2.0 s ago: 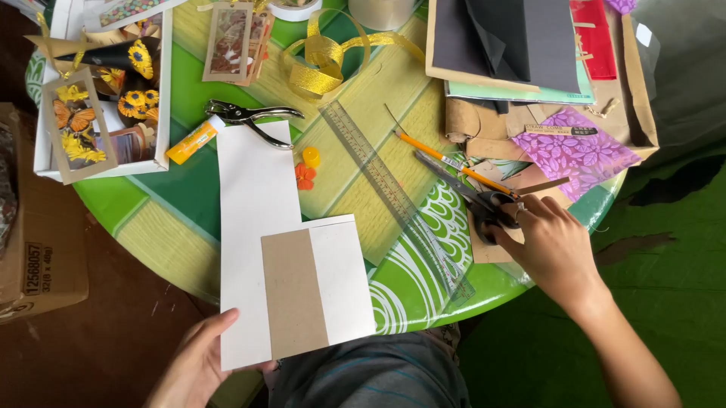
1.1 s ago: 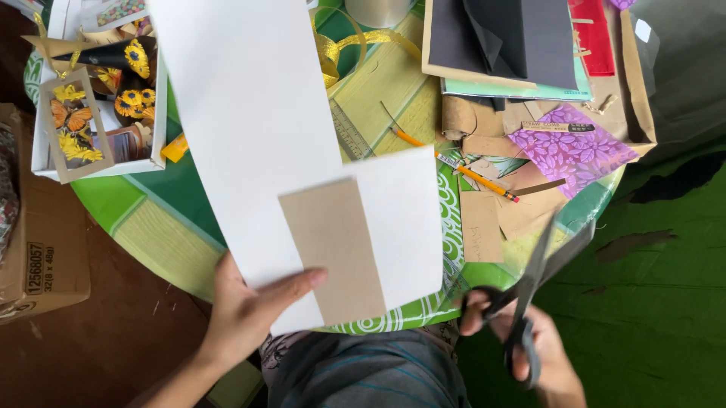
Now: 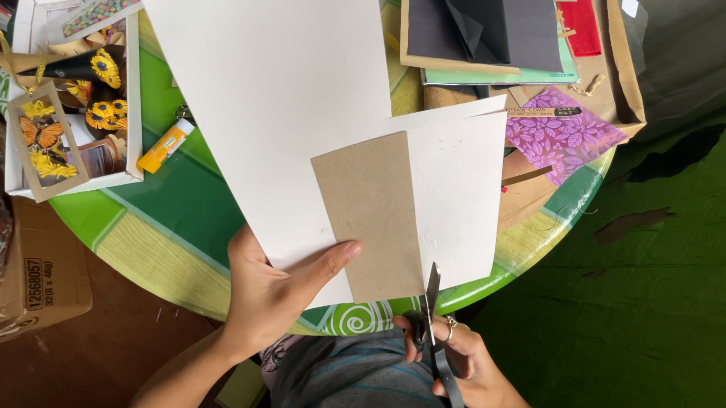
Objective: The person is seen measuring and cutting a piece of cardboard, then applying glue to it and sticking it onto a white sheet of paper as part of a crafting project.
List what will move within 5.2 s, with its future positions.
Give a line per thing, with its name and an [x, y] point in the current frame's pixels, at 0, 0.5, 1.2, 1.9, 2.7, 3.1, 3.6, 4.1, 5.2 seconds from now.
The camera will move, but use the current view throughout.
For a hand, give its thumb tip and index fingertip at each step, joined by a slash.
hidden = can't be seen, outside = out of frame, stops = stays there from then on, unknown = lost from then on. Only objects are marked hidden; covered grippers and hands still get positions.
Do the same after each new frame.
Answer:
large white paper sheet: [297, 119] [299, 121] [329, 127] [331, 130] [338, 139] [367, 155] [386, 167] [379, 155] [271, 124]
brown cardboard rectangle: [372, 218] [374, 216] [394, 233] [397, 235] [403, 248] [417, 263] [427, 278] [419, 261] [347, 207]
black-handled scissors: [432, 329] [431, 320] [441, 310] [451, 316] [446, 300] [456, 292] [468, 276] [458, 254] [450, 245]
small white paper offcut: hidden hidden hidden hidden hidden hidden hidden [498, 205] [473, 171]
left hand: [356, 250]/[342, 228] [360, 249]/[343, 224] [377, 264]/[365, 247] [381, 259]/[372, 230] [386, 271]/[379, 252] [396, 284]/[381, 287] [406, 292]/[400, 271] [401, 275]/[395, 255] [332, 231]/[323, 209]
right hand: [436, 386]/[400, 336] [421, 366]/[408, 325] [424, 354]/[410, 322] [437, 356]/[417, 305] [416, 336]/[409, 313] [427, 333]/[422, 287] [442, 323]/[431, 278] [434, 298]/[416, 275] [459, 289]/[465, 255]

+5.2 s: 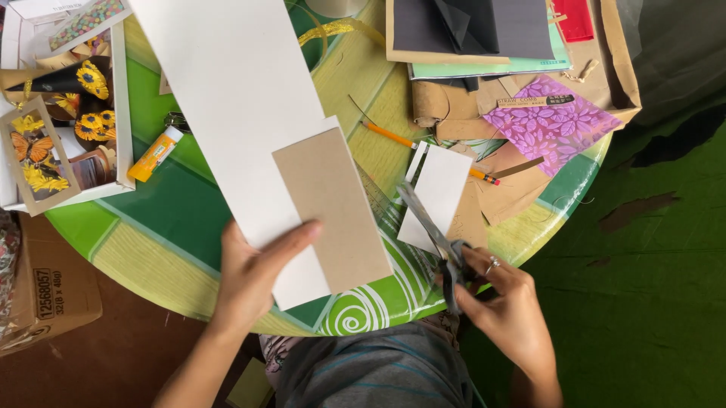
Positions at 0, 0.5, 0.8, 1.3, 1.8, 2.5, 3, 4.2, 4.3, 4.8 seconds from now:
large white paper sheet: [252, 130] [309, 180] [306, 160] [349, 175] [357, 175] [364, 159] [376, 181] [296, 151] [300, 154] [321, 190]
brown cardboard rectangle: [334, 210] [358, 246] [389, 237] [427, 235] [446, 239] [420, 264] [416, 286] [402, 243] stops
black-handled scissors: [440, 244] [429, 230] [465, 224] stops
left hand: [318, 234]/[310, 212] [292, 227]/[295, 221] [327, 244]/[332, 270] [348, 254]/[372, 244] [346, 252]/[368, 225] [386, 275]/[381, 260] [395, 272]/[384, 278] [370, 229]/[353, 226] [376, 230]/[357, 220] [358, 229]/[342, 210]
right hand: [453, 287]/[458, 252] [448, 250]/[447, 243] [393, 310]/[419, 252] [411, 306]/[420, 259] [435, 302]/[436, 259] [450, 302]/[467, 227] [433, 248]/[437, 241] [440, 245]/[417, 233] [439, 246]/[420, 238] [506, 227]/[440, 231]

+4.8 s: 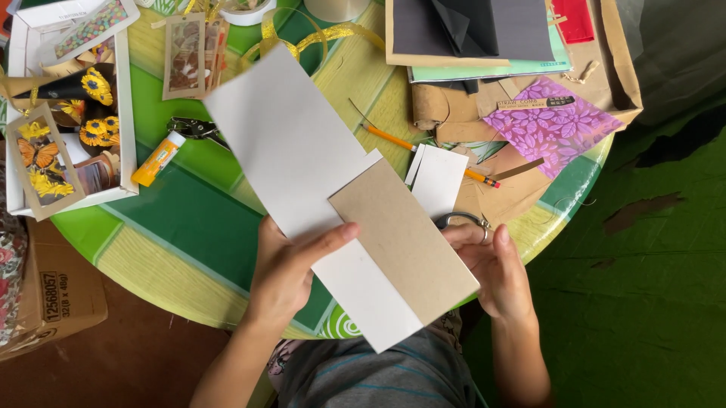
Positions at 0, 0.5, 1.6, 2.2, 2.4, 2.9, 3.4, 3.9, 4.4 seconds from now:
large white paper sheet: [320, 193] [298, 176] [217, 321] [393, 186] [411, 145] [466, 255] [450, 252] [456, 253] [456, 253]
left hand: [357, 232]/[341, 213] [343, 230]/[338, 219] [250, 305]/[317, 302] [393, 261]/[392, 232] [386, 254]/[397, 225] [385, 275]/[414, 248] [351, 243]/[366, 225] [353, 233]/[362, 230] [354, 229]/[314, 258]
right hand: [505, 228]/[439, 233] [439, 287]/[446, 266] [448, 318]/[446, 287] [423, 299]/[419, 299] [497, 311]/[511, 284] [440, 268]/[429, 239] [469, 228]/[462, 206] [467, 223]/[467, 212] [468, 219]/[468, 211]

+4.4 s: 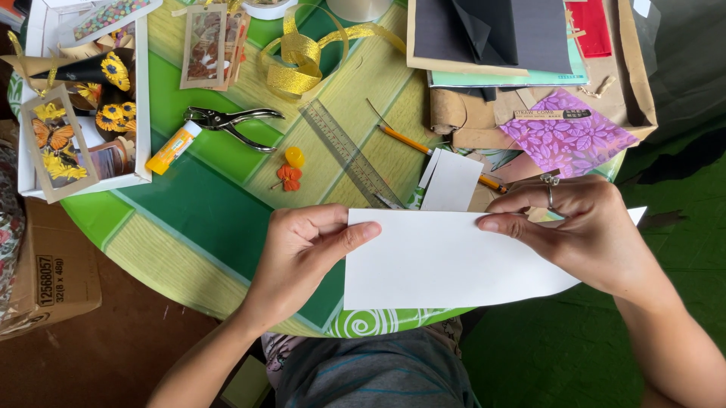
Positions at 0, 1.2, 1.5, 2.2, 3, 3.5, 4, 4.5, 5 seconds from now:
large white paper sheet: [476, 258] [478, 266] [478, 267] [498, 226] [475, 232] [453, 201] [422, 185] [473, 151] [438, 196]
brown cardboard rectangle: hidden hidden hidden [401, 245] [435, 307] [419, 279] [422, 267] [411, 253] [370, 273]
left hand: [376, 229]/[335, 256] [396, 237]/[401, 226] [397, 238]/[403, 227] [385, 267]/[374, 234] [344, 297]/[322, 229] [386, 323]/[405, 274] [409, 308]/[403, 265] [376, 287]/[366, 312] [331, 293]/[306, 242]
right hand: [488, 226]/[488, 217] [473, 235]/[474, 228] [477, 232]/[472, 228] [509, 245]/[513, 242] [535, 304]/[538, 311] [509, 258]/[517, 265] [437, 240]/[440, 221] [421, 209]/[426, 197] [521, 180]/[545, 137]

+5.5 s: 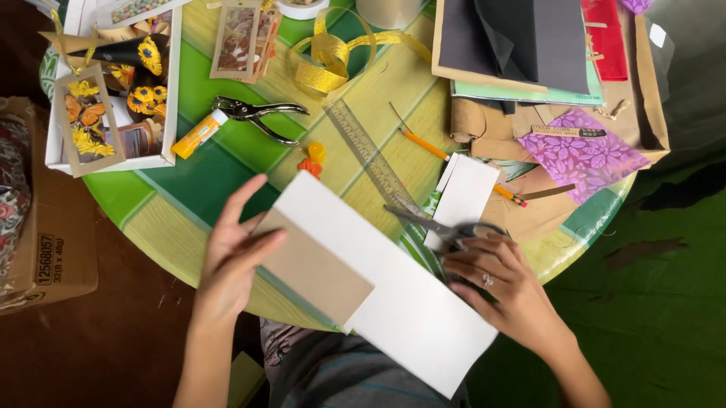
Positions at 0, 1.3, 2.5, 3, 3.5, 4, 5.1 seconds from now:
large white paper sheet: [380, 283] [371, 298] [371, 291] stops
brown cardboard rectangle: [312, 267] [324, 252] [319, 241] [311, 239] [323, 249] stops
orange glue stick: [198, 134] [156, 117] [332, 287] [340, 244] [372, 243] [369, 275] [464, 306]
left hand: [280, 236]/[263, 177] [347, 302]/[327, 273] [295, 254]/[310, 273] [290, 243]/[295, 280] [365, 300]/[336, 237] [370, 287]/[370, 266] [489, 319]/[489, 289]
right hand: [449, 290]/[446, 267] [183, 144]/[161, 143] [332, 292]/[331, 291] [341, 261]/[336, 230] [393, 249]/[386, 228] [398, 302]/[380, 269] [473, 319]/[496, 310]

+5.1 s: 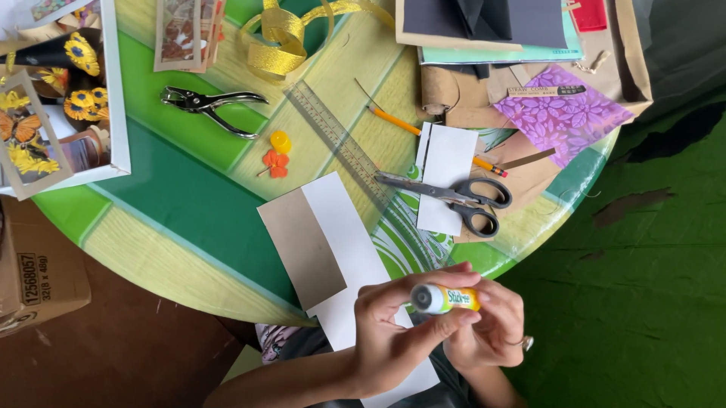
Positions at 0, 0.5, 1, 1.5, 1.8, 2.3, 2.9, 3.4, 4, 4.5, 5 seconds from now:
brown cardboard rectangle: [302, 249] [302, 249] [302, 249] [302, 249] [302, 249] [302, 249] [299, 232] stops
orange glue stick: [446, 299] [451, 308] [437, 323] [430, 287] [433, 302] [461, 297] [409, 287] [321, 303] [303, 310] [314, 293] [325, 274]
left hand: [471, 314]/[470, 280] [478, 327]/[483, 298] [441, 353]/[475, 314] [450, 298]/[451, 277] [453, 324]/[465, 297] [382, 346]/[371, 272] [289, 264]/[268, 291] [285, 261]/[265, 292] [279, 261]/[258, 291] [280, 262]/[271, 297] [281, 267]/[278, 299]
right hand: [460, 307]/[483, 295] [483, 298]/[448, 305] [435, 311]/[429, 342] [449, 318]/[441, 295] [439, 290]/[437, 321] [481, 297]/[464, 286] [403, 302]/[403, 272] [312, 311]/[312, 291] [304, 325]/[298, 299] [302, 301]/[306, 280] [313, 283]/[323, 262]

